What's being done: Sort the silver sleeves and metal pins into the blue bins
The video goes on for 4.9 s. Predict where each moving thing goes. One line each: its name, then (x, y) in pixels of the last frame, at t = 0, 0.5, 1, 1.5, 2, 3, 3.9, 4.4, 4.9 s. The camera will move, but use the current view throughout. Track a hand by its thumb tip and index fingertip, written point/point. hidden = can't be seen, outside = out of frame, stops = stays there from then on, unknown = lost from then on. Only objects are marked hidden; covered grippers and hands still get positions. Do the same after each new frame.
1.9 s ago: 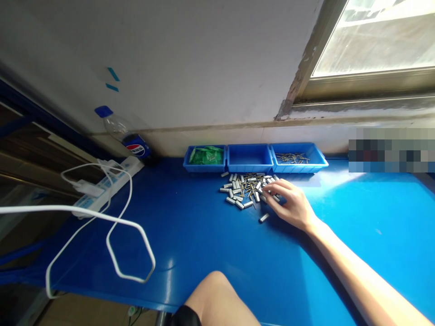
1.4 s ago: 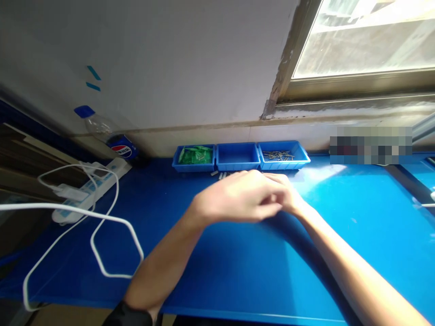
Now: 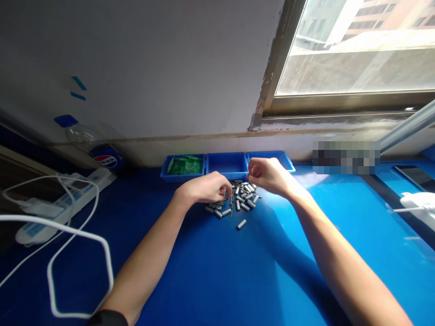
thin metal pin: (231, 211) (233, 209) (236, 182) (244, 176) hidden hidden hidden hidden hidden
left hand: (221, 198)/(229, 202) (229, 206)/(233, 210) (234, 185)/(234, 186) (238, 183)/(237, 181) (240, 191)/(243, 192) (245, 187)/(246, 191) (242, 186)/(242, 189) stops
right hand: (252, 178)/(251, 178) (259, 172)/(257, 172) (253, 192)/(248, 188) (249, 175)/(249, 177) (268, 192)/(262, 191) (258, 191)/(258, 188) (265, 192)/(256, 191) (266, 194)/(260, 195) (270, 197)/(265, 199)

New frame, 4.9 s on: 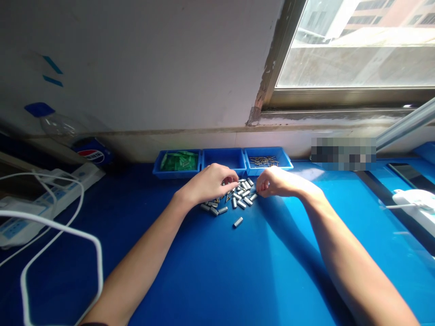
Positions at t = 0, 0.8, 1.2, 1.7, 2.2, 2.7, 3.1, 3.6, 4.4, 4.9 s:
thin metal pin: hidden hidden hidden hidden hidden (240, 177) (263, 158) hidden hidden hidden
thin metal pin: hidden hidden hidden hidden hidden hidden hidden (237, 180) (259, 159) hidden
left hand: (238, 185)/(238, 186) (240, 186)/(241, 190) (236, 185)/(237, 188) (235, 186)/(234, 191) (235, 185)/(236, 189) (235, 181)/(234, 179) (227, 184)/(231, 186) (234, 182)/(236, 182) (223, 186)/(225, 186) (221, 178)/(227, 178)
right hand: (266, 194)/(262, 197) (253, 188)/(253, 189) (257, 174)/(259, 176) (256, 173)/(255, 176) (254, 178)/(251, 179) (240, 179)/(242, 181) (262, 158)/(262, 156) (250, 168)/(249, 169) (260, 159)/(260, 157) (255, 161)/(255, 162)

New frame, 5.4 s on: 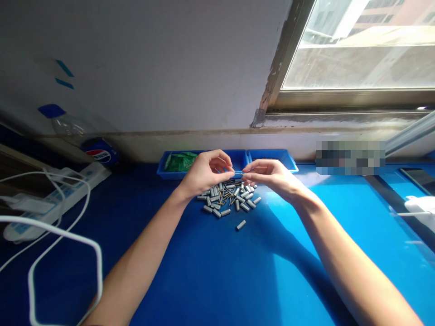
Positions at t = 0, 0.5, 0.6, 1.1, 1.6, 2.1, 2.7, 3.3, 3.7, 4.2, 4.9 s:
thin metal pin: (239, 174) (266, 160) hidden hidden hidden hidden hidden hidden hidden hidden hidden
thin metal pin: hidden hidden hidden (234, 173) (240, 174) (263, 159) hidden hidden hidden hidden hidden
left hand: (240, 177)/(232, 168) (221, 183)/(230, 183) (222, 184)/(231, 184) (230, 175)/(239, 172) (237, 176)/(241, 165) (222, 184)/(228, 187) (233, 177)/(236, 178) (241, 177)/(239, 176) (229, 187)/(238, 190) (223, 183)/(233, 183) (240, 178)/(247, 167)
right hand: (243, 177)/(244, 175) (265, 158)/(267, 156) (264, 157)/(267, 155) (250, 169)/(251, 168) (241, 175)/(240, 175) (265, 157)/(265, 154) (251, 168)/(251, 168) (243, 173)/(243, 174) (270, 154)/(273, 149) (254, 162)/(256, 162) (245, 178)/(243, 177)

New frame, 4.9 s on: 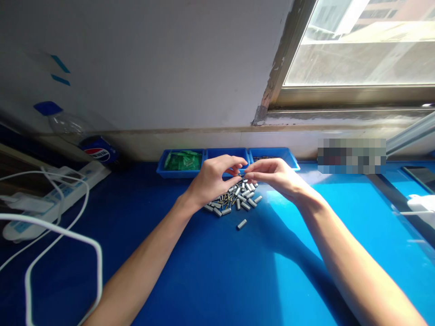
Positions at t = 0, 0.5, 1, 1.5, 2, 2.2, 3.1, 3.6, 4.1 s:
thin metal pin: (243, 175) (268, 159) hidden hidden hidden hidden hidden hidden hidden
thin metal pin: hidden hidden hidden (241, 172) (267, 159) hidden hidden hidden hidden
thin metal pin: hidden hidden hidden hidden hidden hidden (249, 170) (264, 160) hidden
left hand: (240, 176)/(247, 166) (226, 184)/(235, 184) (227, 181)/(230, 187) (239, 172)/(238, 172) (228, 182)/(234, 183) (221, 183)/(228, 185) (254, 174)/(244, 173) (233, 189)/(238, 189) (239, 177)/(239, 177)
right hand: (246, 177)/(244, 176) (266, 158)/(267, 151) (257, 163)/(257, 159) (246, 178)/(244, 170) (265, 158)/(267, 156) (265, 156)/(267, 155) (251, 170)/(249, 168) (262, 161)/(263, 158) (254, 167)/(254, 164)

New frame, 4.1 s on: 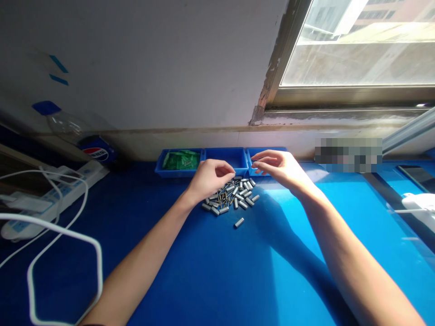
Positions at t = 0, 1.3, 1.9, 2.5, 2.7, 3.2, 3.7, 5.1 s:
thin metal pin: hidden hidden (234, 176) (252, 163) hidden hidden hidden hidden
left hand: (236, 176)/(236, 176) (224, 183)/(237, 180) (225, 173)/(236, 163) (229, 182)/(237, 181) (225, 184)/(235, 182) (223, 184)/(228, 186) (227, 176)/(234, 173) (229, 177)/(235, 179)
right hand: (251, 166)/(251, 164) (252, 163)/(251, 161) (244, 175)/(242, 171) (251, 162)/(253, 160) (260, 154)/(261, 148) (256, 158)/(255, 156) (242, 179)/(238, 170) (252, 164)/(252, 164)

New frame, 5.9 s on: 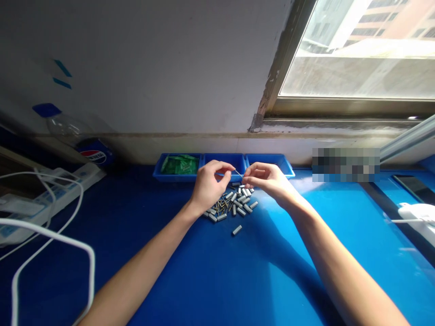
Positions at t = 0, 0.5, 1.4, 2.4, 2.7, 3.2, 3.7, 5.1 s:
thin metal pin: (239, 174) (258, 167) hidden hidden hidden hidden hidden hidden
thin metal pin: hidden hidden hidden hidden (234, 179) (237, 178) (255, 166) hidden
left hand: (230, 173)/(235, 173) (224, 190)/(227, 194) (243, 181)/(235, 180) (225, 189)/(233, 189) (240, 181)/(233, 179) (243, 183)/(236, 180) (208, 192)/(212, 191) (205, 190)/(211, 185)
right hand: (241, 181)/(247, 178) (258, 159)/(262, 163) (241, 178)/(241, 176) (256, 165)/(256, 163) (244, 176)/(244, 171) (239, 178)/(238, 176) (253, 163)/(254, 165) (233, 176)/(235, 170)

